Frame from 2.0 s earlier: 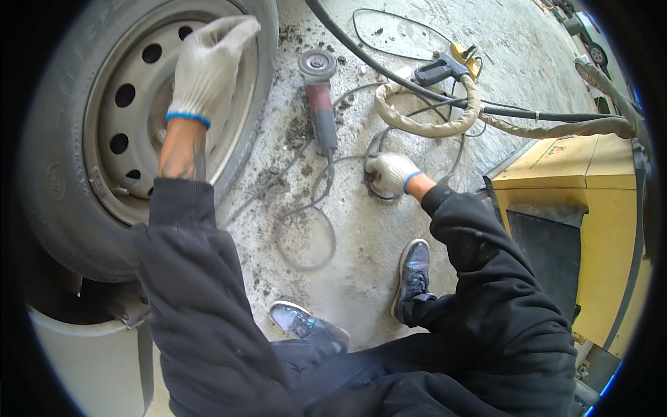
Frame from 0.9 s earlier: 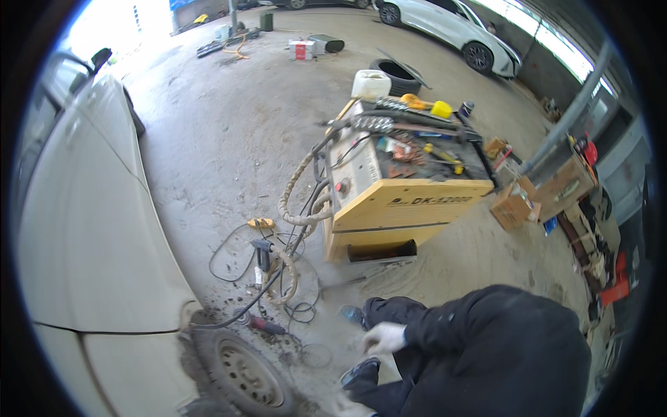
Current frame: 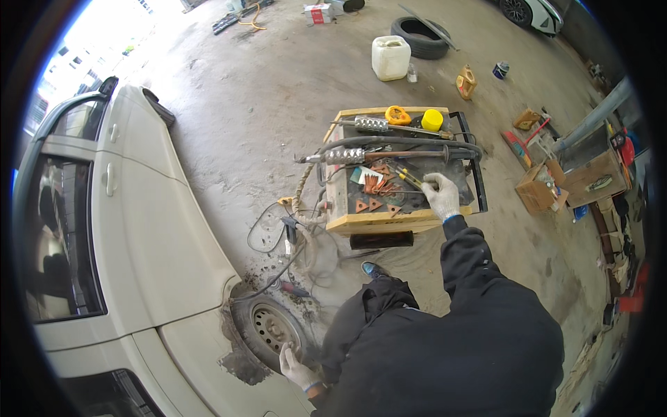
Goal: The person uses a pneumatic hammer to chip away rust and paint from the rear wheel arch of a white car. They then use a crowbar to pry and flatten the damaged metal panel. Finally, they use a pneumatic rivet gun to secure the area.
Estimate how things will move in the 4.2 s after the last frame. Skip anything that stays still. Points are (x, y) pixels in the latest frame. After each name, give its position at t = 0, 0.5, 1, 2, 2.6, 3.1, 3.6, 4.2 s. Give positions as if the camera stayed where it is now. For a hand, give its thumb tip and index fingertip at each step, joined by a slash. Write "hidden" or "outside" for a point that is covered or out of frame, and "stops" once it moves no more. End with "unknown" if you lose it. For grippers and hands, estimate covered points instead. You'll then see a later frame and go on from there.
chrome slide hammer with brass tip: (388, 126) (386, 129) (377, 115) (311, 325) (324, 347) (321, 350) (313, 365) (319, 348)
black spot welding gun with cable: (290, 227) (290, 227) (290, 227) (290, 227) (293, 209) (312, 238) (323, 286) (342, 286)
left hand: (285, 350)/(286, 343) (298, 331)/(298, 325) (314, 328)/(311, 322) (341, 322)/(352, 326) (339, 330)/(344, 325) (313, 349)/(326, 343) (301, 377)/(311, 363) (305, 355)/(324, 349)
right hand: (423, 183)/(425, 178) (415, 137)/(415, 131) (410, 114)/(415, 110) (293, 306)/(291, 301) (289, 214)/(288, 214) (315, 236)/(308, 240) (339, 284)/(330, 288) (360, 284)/(348, 289)

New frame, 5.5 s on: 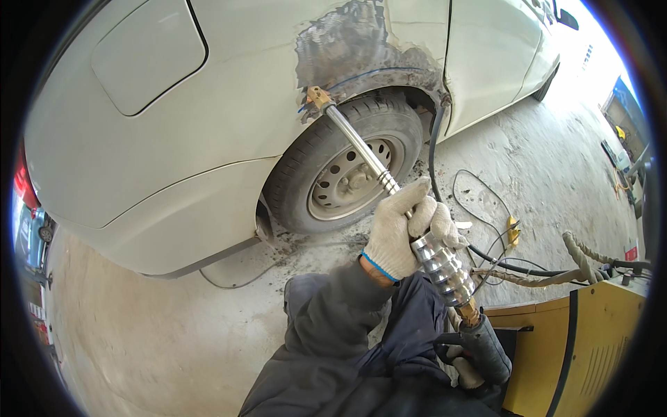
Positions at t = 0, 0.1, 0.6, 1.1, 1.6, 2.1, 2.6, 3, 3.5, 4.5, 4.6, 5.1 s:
chrome slide hammer with brass tip: (398, 196) (396, 193) (393, 196) (401, 196) (407, 198) (402, 194) (403, 196) (404, 187) (406, 191) (405, 189) (408, 184) (409, 191)
black spot welding gun with cable: (483, 348) (483, 348) (481, 347) (485, 343) (484, 353) (483, 350) (483, 340) (490, 333) (486, 347) (487, 333) (495, 330) (492, 342)
left hand: (415, 173)/(405, 224) (407, 160)/(400, 211) (409, 169)/(406, 211) (303, 99)/(337, 101) (337, 91)/(339, 98) (325, 96)/(340, 100) (419, 177)/(424, 214) (328, 96)/(350, 102) (333, 89)/(342, 84) (425, 165)/(432, 202) (384, 118)/(399, 144) (320, 74)/(344, 89)
right hand: (452, 360)/(451, 349) (452, 360)/(452, 347) (450, 354)/(451, 344) (453, 345)/(455, 331) (457, 350)/(460, 334) (449, 348)/(455, 336) (452, 349)/(451, 336) (463, 342)/(460, 327) (461, 341)/(462, 328) (461, 344)/(454, 328) (467, 343)/(459, 326) (462, 332)/(464, 327)

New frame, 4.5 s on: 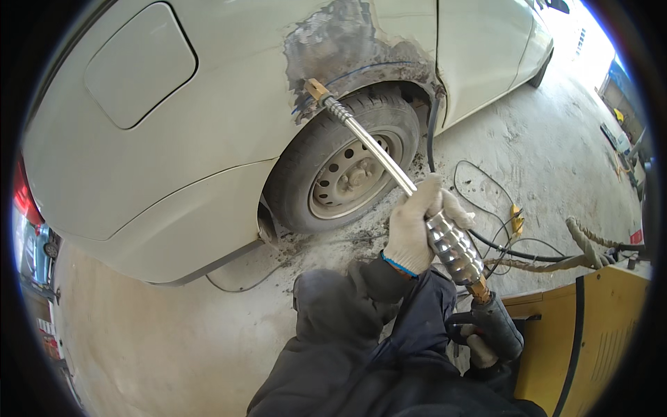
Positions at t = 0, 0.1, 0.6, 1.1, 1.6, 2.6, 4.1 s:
chrome slide hammer with brass tip: (405, 185) (407, 179) (410, 186) (406, 197) (409, 178) (407, 185) (589, 224)
black spot welding gun with cable: (496, 326) (504, 323) (501, 334) (492, 345) (500, 335) (496, 328) (505, 312)
left hand: (424, 158)/(433, 196) (378, 114)/(396, 139) (311, 74)/(336, 86) (306, 88)/(320, 92) (305, 79)/(333, 68) (312, 73)/(326, 84) (308, 106)/(333, 58)
right hand: (470, 338)/(462, 322) (476, 337)/(467, 320) (471, 326)/(472, 321) (490, 313)/(495, 312) (467, 332)/(472, 324) (498, 314)/(498, 301) (512, 329)/(507, 327)

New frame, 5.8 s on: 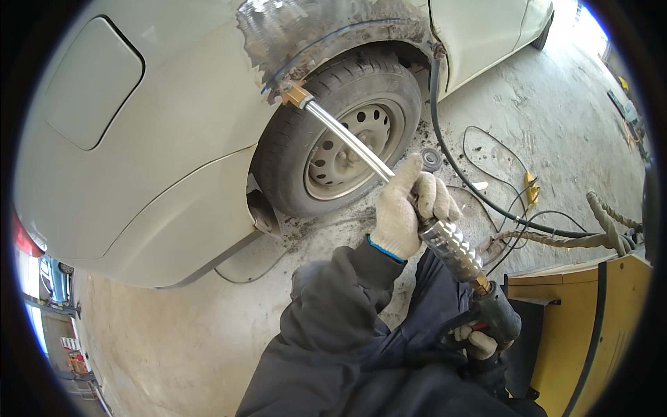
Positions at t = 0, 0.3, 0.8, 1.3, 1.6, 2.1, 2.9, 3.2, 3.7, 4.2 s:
chrome slide hammer with brass tip: (390, 177) (381, 177) (383, 178) (389, 174) (396, 182) (396, 179) (394, 185) (393, 178) (402, 172) (400, 174)
black spot welding gun with cable: (496, 314) (493, 315) (494, 316) (503, 307) (506, 320) (506, 316) (500, 312) (504, 310) (509, 321) (509, 318)
left hand: (407, 151)/(417, 207) (393, 148)/(405, 206) (397, 145)/(405, 184) (275, 100)/(311, 98) (297, 83)/(295, 102) (307, 87)/(304, 99) (450, 186)/(464, 210) (272, 73)/(294, 84) (286, 78)/(310, 53) (290, 93)/(323, 63)
right hand: (475, 339)/(469, 327) (470, 335)/(463, 330) (472, 344)/(462, 343) (480, 332)/(472, 325) (476, 340)/(476, 327) (479, 339)/(472, 328) (478, 335)/(471, 324) (479, 334)/(475, 322) stops

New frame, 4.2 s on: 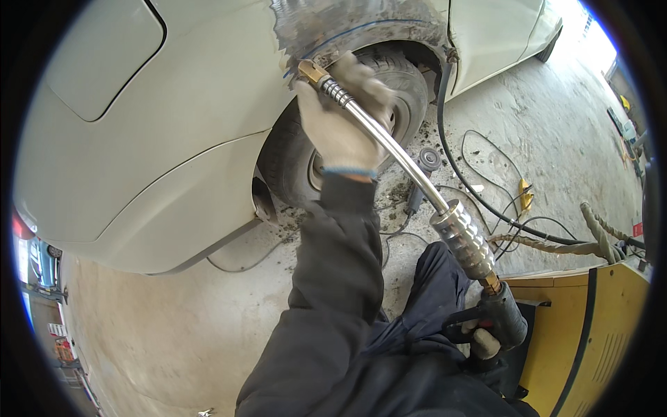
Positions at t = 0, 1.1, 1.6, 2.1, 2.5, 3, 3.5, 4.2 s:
left hand: (311, 81)/(347, 55) (294, 60)/(331, 63) (315, 60)/(330, 37) (313, 61)/(334, 39) (417, 120)/(423, 174) (453, 172)/(459, 218) (434, 156)/(439, 200) (410, 137)/(418, 181)
right hand: (481, 334)/(471, 322) (470, 331)/(469, 315) (477, 331)/(471, 310) (473, 330)/(466, 312) (469, 324)/(465, 309) (478, 331)/(477, 311) (473, 327)/(468, 316) (469, 333)/(465, 320)

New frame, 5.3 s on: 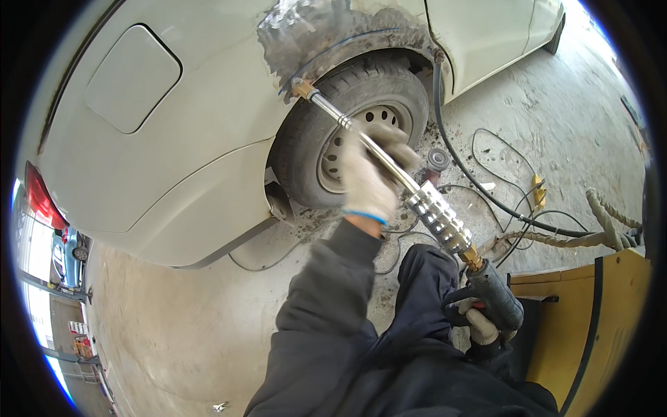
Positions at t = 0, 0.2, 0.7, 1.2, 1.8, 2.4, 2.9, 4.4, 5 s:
chrome slide hammer with brass tip: (394, 170) (394, 166) (401, 167) (405, 166) (394, 167) (396, 179) (400, 166) (404, 182) (403, 172)
black spot welding gun with cable: (495, 296) (494, 298) (511, 329) (518, 341) (506, 345) (503, 347) (508, 341) (497, 344) (497, 342)
left hand: (349, 122)/(375, 146) (277, 86)/(313, 86) (314, 85)/(315, 91) (318, 77)/(319, 77) (309, 81)/(315, 79) (426, 174)/(426, 207) (288, 77)/(322, 78) (412, 164)/(426, 196) (304, 79)/(324, 77)
right hand: (469, 313)/(465, 307) (469, 315)/(466, 305) (486, 351)/(488, 325) (487, 362)/(494, 334) (473, 363)/(479, 337) (471, 367)/(475, 341) (475, 359)/(477, 337) (466, 360)/(480, 332) (466, 357)/(476, 332)

